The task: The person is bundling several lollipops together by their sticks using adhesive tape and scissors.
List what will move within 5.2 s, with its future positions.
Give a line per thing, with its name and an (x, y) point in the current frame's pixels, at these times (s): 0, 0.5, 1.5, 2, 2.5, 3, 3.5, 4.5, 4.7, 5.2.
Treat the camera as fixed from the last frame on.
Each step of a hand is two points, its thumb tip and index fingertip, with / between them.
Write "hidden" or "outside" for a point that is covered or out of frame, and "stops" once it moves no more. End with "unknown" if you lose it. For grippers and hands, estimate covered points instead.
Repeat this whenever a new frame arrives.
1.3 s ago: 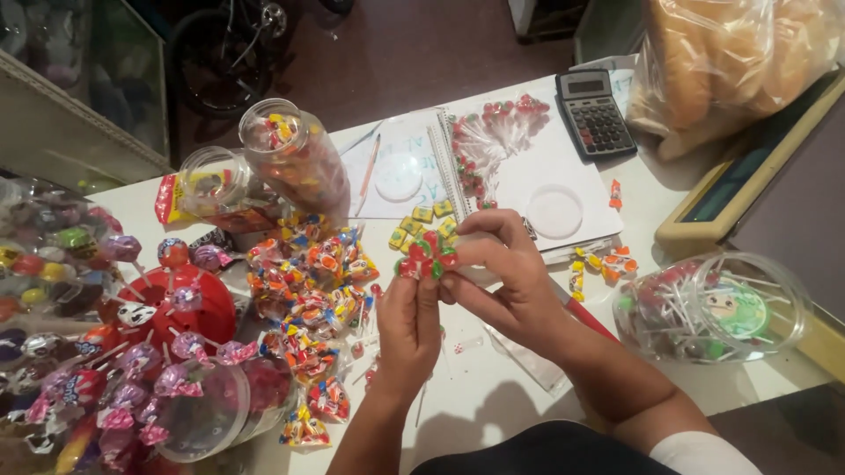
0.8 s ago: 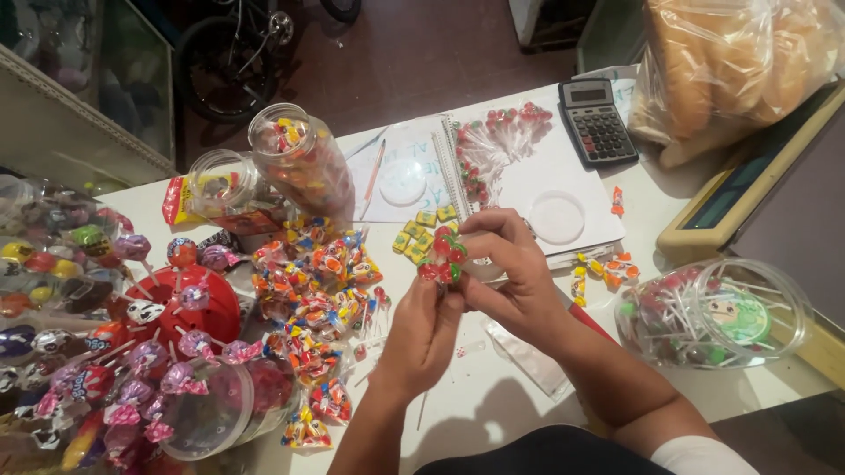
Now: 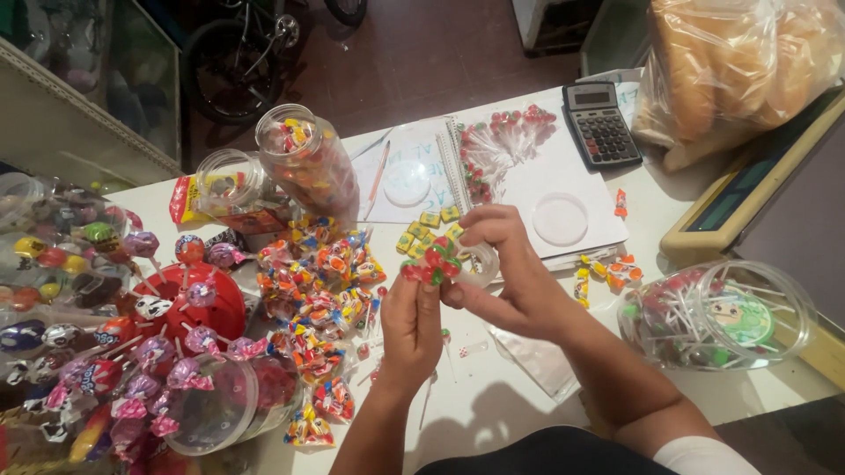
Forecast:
bunch of red and green lollipops: (433, 263) (478, 273) (469, 259) (458, 237) (432, 236) (434, 243) (433, 260) (470, 300) (474, 294) (468, 268)
roll of clear adhesive tape: (475, 264) (477, 259) (480, 251) (481, 277) (466, 296) (464, 297) (464, 310) hidden hidden hidden
left hand: (419, 289)/(445, 279) (447, 284)/(467, 250) (471, 287)/(474, 287) (441, 264)/(437, 263) (414, 267)/(409, 262) (410, 269)/(423, 255) (411, 277)/(422, 274) (448, 306)/(450, 297) (450, 297)/(444, 300) (473, 301)/(451, 296)
right hand: (453, 290)/(466, 242) (482, 260)/(451, 269) (484, 254)/(471, 260) (500, 292)/(484, 295) (481, 322)/(478, 314) (472, 326)/(477, 311) (472, 341)/(474, 325) (472, 315)/(447, 290) (477, 311)/(454, 284) (471, 279)/(455, 269)

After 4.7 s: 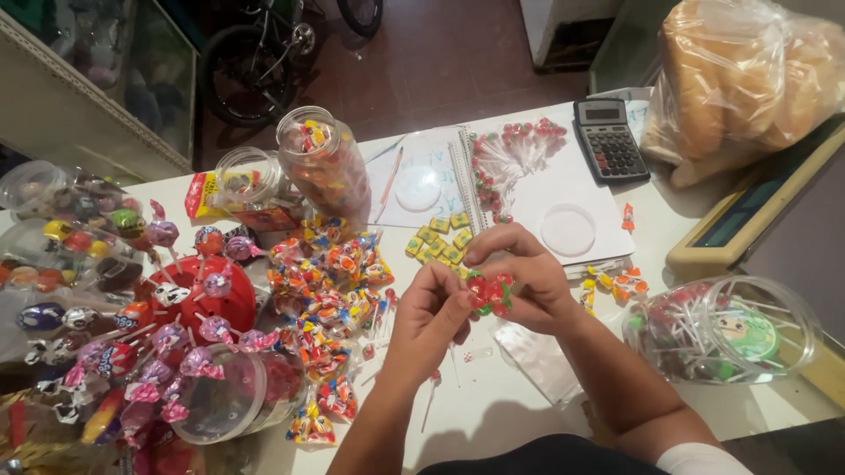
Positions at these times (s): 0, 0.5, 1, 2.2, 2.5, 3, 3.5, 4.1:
bunch of red and green lollipops: (490, 293) (485, 267) (492, 258) (486, 259) (488, 261) (486, 252) (494, 252) (454, 271)
left hand: (466, 295)/(459, 298) (489, 299)/(467, 294) (465, 291)/(467, 289) (472, 294)/(489, 313) (470, 285)/(488, 299) (473, 290)/(485, 316) (467, 282)/(479, 273) (470, 282)/(463, 266)
right hand: (493, 309)/(471, 282) (488, 277)/(472, 267) (488, 271)/(470, 239) (486, 272)/(467, 273) (490, 273)/(468, 272) (492, 276)/(466, 263) (485, 268)/(470, 267) (461, 281)/(480, 263)

